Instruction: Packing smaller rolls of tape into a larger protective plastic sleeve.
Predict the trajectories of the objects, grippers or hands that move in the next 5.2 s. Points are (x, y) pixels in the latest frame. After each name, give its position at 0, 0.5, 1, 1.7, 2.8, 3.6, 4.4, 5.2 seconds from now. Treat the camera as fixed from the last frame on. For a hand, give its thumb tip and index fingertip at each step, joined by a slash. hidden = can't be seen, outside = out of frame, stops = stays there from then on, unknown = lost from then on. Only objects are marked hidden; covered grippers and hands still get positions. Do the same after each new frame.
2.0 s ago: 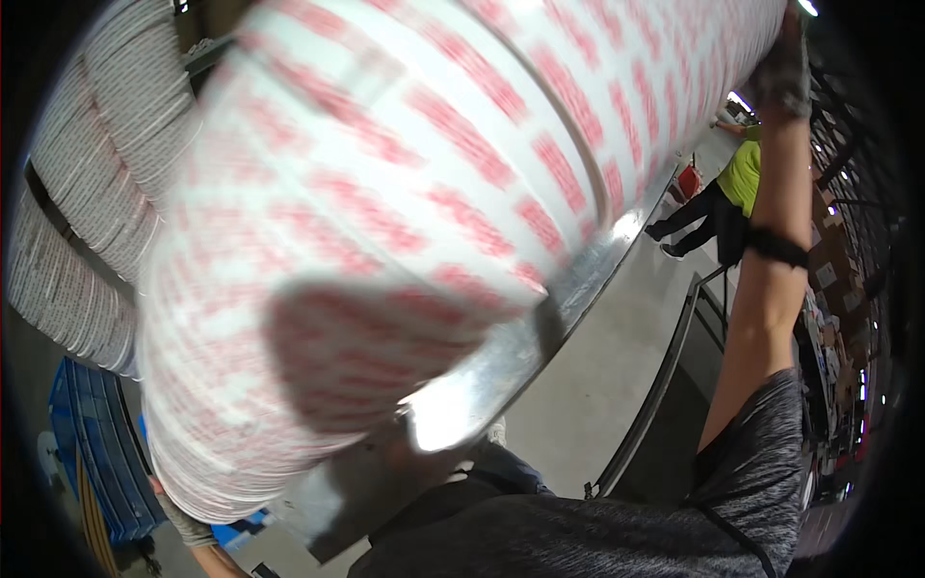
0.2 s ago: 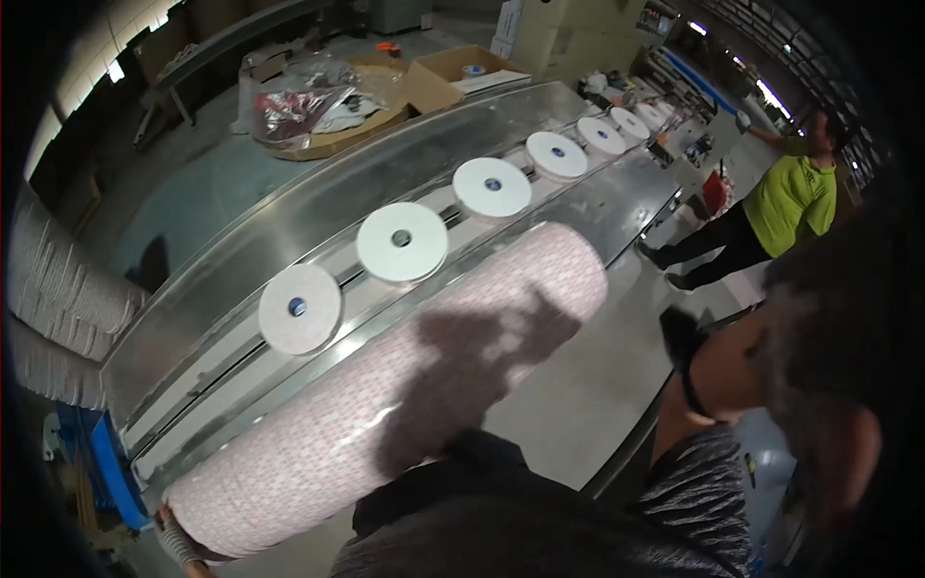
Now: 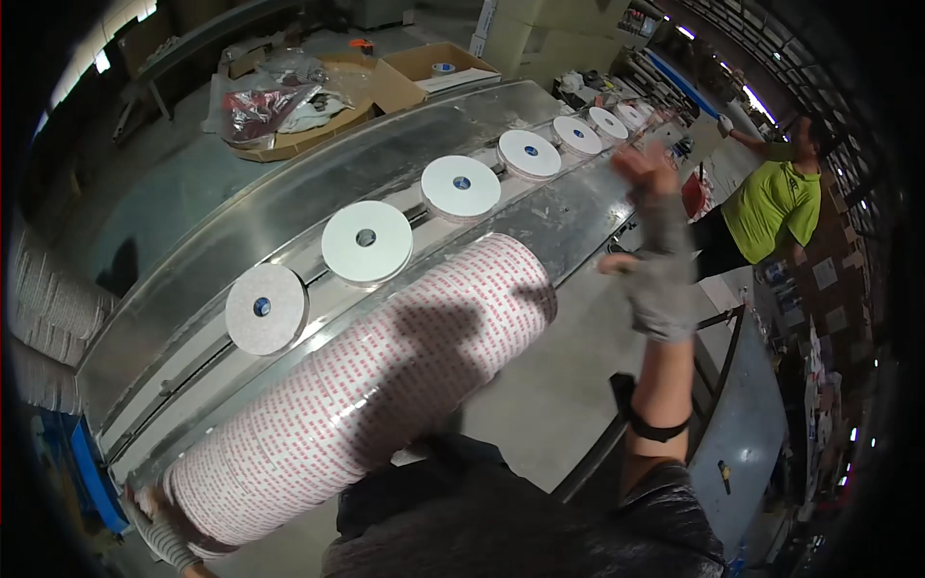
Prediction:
long stack of red-printed tape rolls: (369, 397) (364, 387) (348, 408) (358, 403) (358, 403) (358, 403) (365, 410) (331, 416)
white tape roll: hidden hidden (504, 272) (502, 166) (525, 124) stops
white tape roll: hidden hidden hidden (454, 170) (284, 234) (531, 122) stops
white tape roll: hidden hidden hidden hidden hidden hidden (480, 284) (429, 189)
white tape roll: hidden hidden hidden hidden hidden hidden (446, 316) (374, 190)
left hand: (143, 491)/(122, 482) (481, 331)/(446, 257) (473, 353)/(439, 269) (492, 231)/(435, 143) (282, 250)/(256, 259) (327, 266)/(315, 236) (451, 382)/(388, 307) (379, 248)/(331, 214)
right hand: (578, 272)/(652, 146) (519, 316)/(521, 273) (516, 300)/(508, 254) (480, 197)/(478, 191) (305, 269)/(283, 216) (405, 250)/(383, 222) (490, 340)/(473, 272) (410, 223)/(398, 201)

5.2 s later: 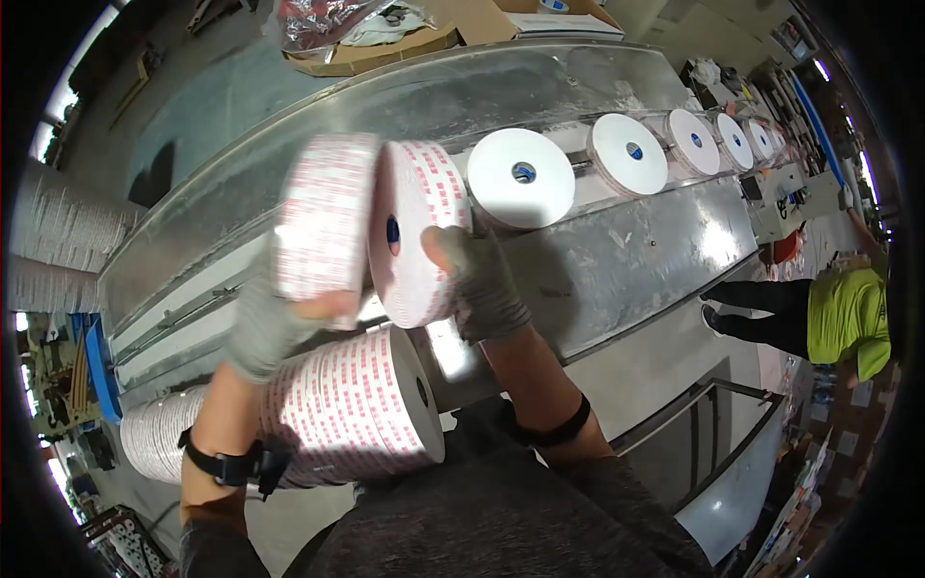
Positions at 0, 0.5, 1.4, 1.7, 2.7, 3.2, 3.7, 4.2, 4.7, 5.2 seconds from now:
long stack of red-printed tape rolls: (289, 412) (289, 412) (289, 412) (286, 427) (269, 424) (252, 405) (271, 409) (225, 430) stops
white tape roll: (419, 231) (663, 149) (663, 149) (663, 149) (663, 149) (663, 149) (663, 149) (663, 149) (663, 149) hidden
white tape roll: (327, 224) (277, 235) (359, 268) stops
white tape roll: hidden hidden (471, 311) (395, 442) (338, 230) (520, 155) stops
white tape roll: hidden hidden hidden hidden hidden (369, 327) (306, 254) (344, 226) stops
white tape roll: hidden hidden hidden hidden hidden hidden hidden (452, 309) (350, 243) (425, 206)
white tape roll: hidden hidden hidden hidden hidden hidden hidden (349, 355) (199, 277) (189, 278)
white tape roll: hidden hidden hidden hidden hidden hidden hidden (333, 366) (218, 248) (208, 260)
left hand: (332, 303)/(304, 213) (250, 255)/(273, 264) (354, 427)/(322, 308) (419, 443)/(386, 358) (388, 468)/(341, 388) (374, 418)/(334, 345) (309, 466)/(265, 370) (311, 469)/(266, 377) (255, 358)/(197, 240) (221, 277)/(208, 244)
right hand: (408, 246)/(411, 198) (282, 314)/(316, 216) (455, 381)/(465, 298) (418, 457)/(436, 364) (366, 287)/(355, 253) (458, 330)/(432, 309) (390, 296)/(382, 269) (385, 404)/(415, 326) (279, 283)/(283, 255) (348, 273)/(359, 222)

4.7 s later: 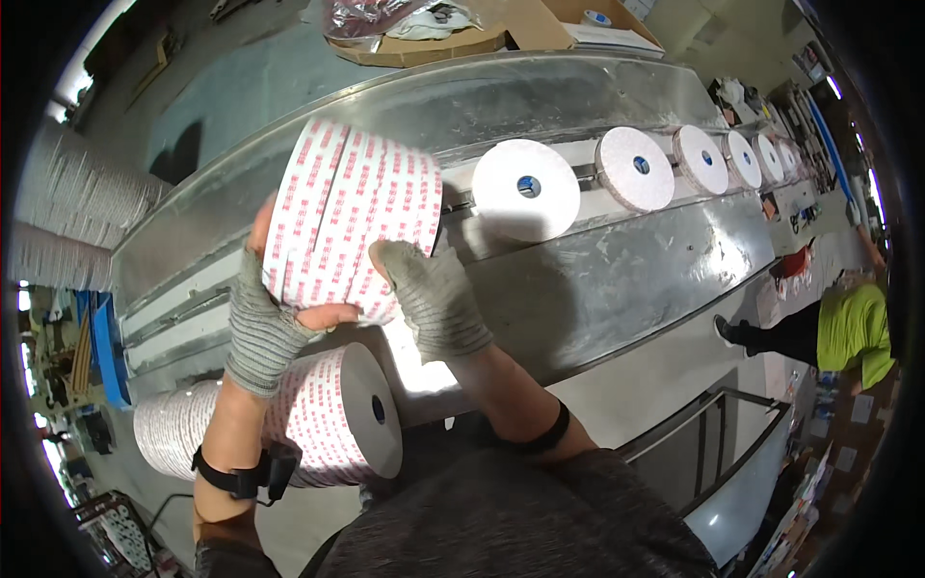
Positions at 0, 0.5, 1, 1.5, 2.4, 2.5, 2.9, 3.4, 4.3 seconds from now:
long stack of red-printed tape rolls: (275, 419) (275, 419) (275, 419) (275, 419) (272, 413) (273, 409) (246, 408) (284, 408) (305, 422)
white tape roll: (409, 231) (473, 203) (647, 167) stops
white tape roll: (357, 221) (285, 236) (310, 234) (340, 268) stops
white tape roll: (303, 214) (273, 232) (218, 270) (265, 281) (594, 164) stops
white tape roll: hidden hidden hidden hidden hidden hidden (363, 384) (318, 254) (444, 178)
left hand: (357, 329)/(285, 201) (294, 248)/(274, 214) (203, 277)/(217, 260) (218, 283)/(235, 264) (299, 464)/(277, 372) (298, 460)/(277, 370) (350, 452)/(325, 367) (327, 456)/(307, 383) (458, 471)/(423, 382)
right hand: (378, 255)/(382, 227) (416, 259)/(433, 209) (325, 295)/(341, 222) (273, 333)/(281, 240) (379, 439)/(401, 373) (344, 456)/(370, 369) (401, 409)/(413, 346) (306, 312)/(306, 259) (331, 296)/(307, 230)

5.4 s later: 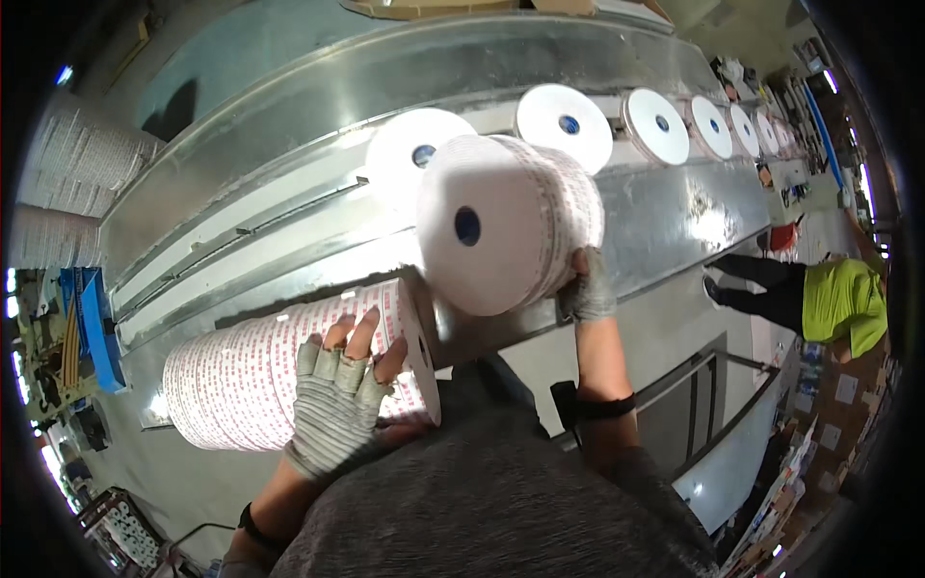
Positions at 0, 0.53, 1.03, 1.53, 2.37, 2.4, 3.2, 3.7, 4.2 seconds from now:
long stack of red-printed tape rolls: (296, 373) (281, 371) (281, 371) (281, 371) (281, 371) (281, 371) (362, 341) (424, 326) (371, 366)
white tape roll: (567, 214) (373, 177) (347, 187) (344, 155) stops
white tape roll: (532, 220) (352, 174) (259, 189) (270, 210) (361, 187) stops
white tape roll: (494, 224) (312, 167) (229, 200) (179, 246) (261, 232) (264, 232) (511, 150) stops
white tape roll: hidden hidden hidden (147, 256) (146, 307) (149, 306) (356, 193) stops
left hand: (427, 430)/(392, 341) (327, 254)/(264, 131) (233, 200)/(204, 177) (153, 252)/(163, 239) (129, 325)/(124, 310) (137, 321)/(126, 308) (218, 340)/(214, 327) (472, 361)/(427, 255) (473, 401)/(447, 289)
right hand: (561, 257)/(559, 229) (362, 192)/(373, 158) (322, 250)/(339, 189) (275, 271)/(265, 201) (264, 287)/(238, 240) (270, 290)/(244, 243) (464, 368)/(483, 307) (522, 363)/(554, 267) (578, 288)/(568, 207)

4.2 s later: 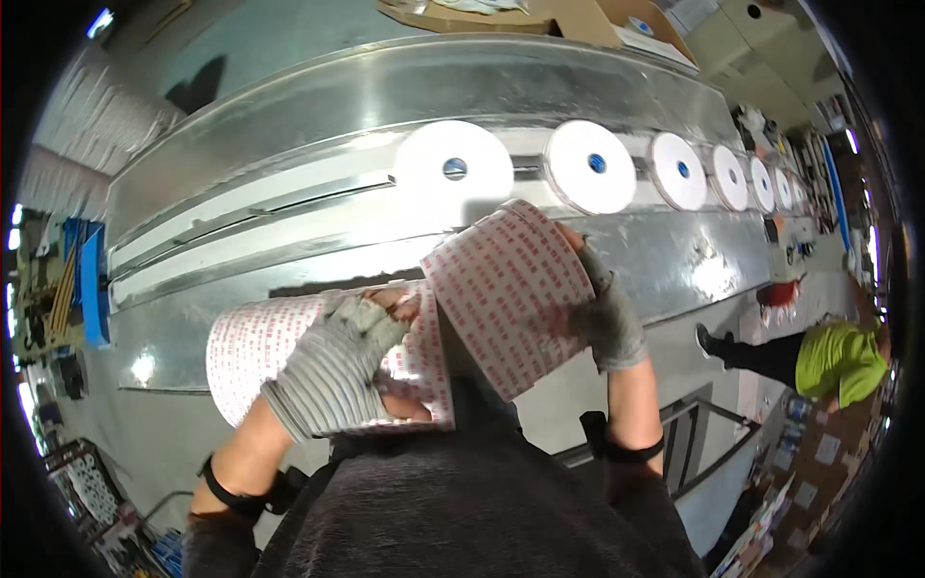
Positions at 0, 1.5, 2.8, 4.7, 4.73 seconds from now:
long stack of red-printed tape rolls: (330, 361) (347, 349) (347, 349) (347, 349) (332, 347)
white tape roll: (552, 275) (488, 162) (687, 164) stops
white tape roll: (512, 296) (408, 135) (439, 161) (624, 157) (624, 157)
white tape roll: (470, 318) (331, 136) (300, 175) (719, 150) (719, 150)
white tape roll: hidden hidden hidden (487, 227) (493, 257)
left hand: (421, 415)/(412, 296) (370, 187)/(337, 92) (244, 159)/(265, 157) (417, 324)/(399, 224) (418, 341)/(401, 242)
right hand: (549, 315)/(552, 230) (468, 204)/(482, 151) (406, 221)/(422, 168) (475, 308)/(502, 224) (464, 327)/(493, 244)

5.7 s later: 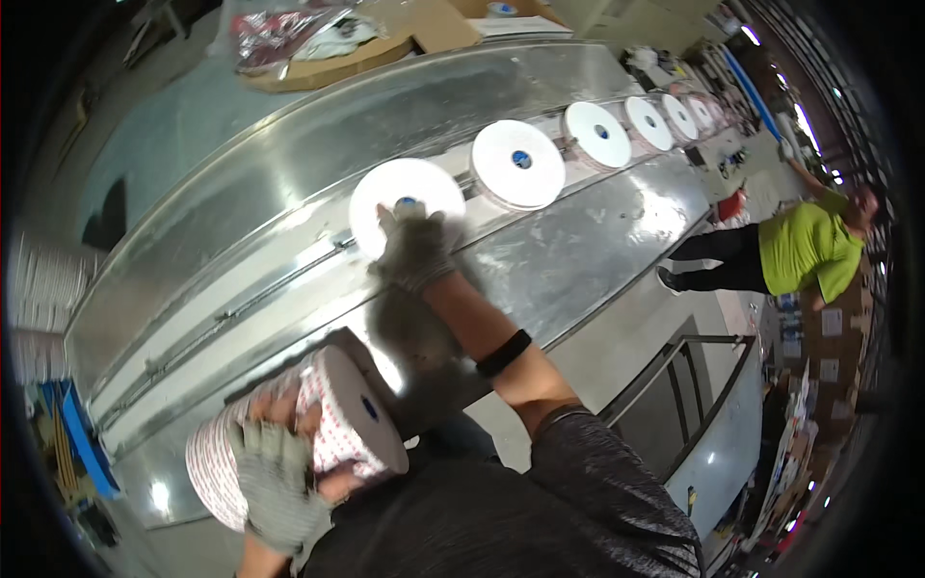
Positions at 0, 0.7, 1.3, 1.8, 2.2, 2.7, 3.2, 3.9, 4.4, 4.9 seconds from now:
long stack of red-printed tape rolls: (296, 441) (288, 431) (276, 418) (279, 441) (266, 454) (272, 458) (268, 468) (260, 476) (264, 469) (253, 473)
white tape roll: (408, 211) (512, 149) (512, 149) (512, 149) (512, 149) (512, 149) hidden hidden hidden hidden
white tape roll: hidden (340, 240) (371, 212) (371, 212) (371, 212) (371, 212) (371, 212) (371, 212) hidden hidden
white tape roll: hidden hidden hidden (280, 280) (257, 290) stops
white tape roll: hidden hidden hidden hidden (251, 412) (189, 341) stops
white tape roll: hidden hidden hidden hidden hidden hidden hidden (265, 397) (174, 361) (174, 361)
left hand: (362, 469)/(304, 400) (331, 437)/(272, 368) (296, 447)/(236, 396) (318, 468)/(245, 400) (301, 460)/(238, 401) (301, 491)/(234, 434) (303, 487)/(236, 434) (264, 492)/(211, 447) (250, 503)/(193, 459) (238, 507)/(196, 460)
right hand: (364, 270)/(380, 209) (343, 308)/(340, 252) (327, 419)/(305, 372) (296, 344)/(283, 291) (328, 430)/(301, 365) (291, 388)/(272, 349) (233, 387)/(201, 333) (280, 426)/(236, 383) (232, 419)/(218, 380) (279, 448)/(258, 399)

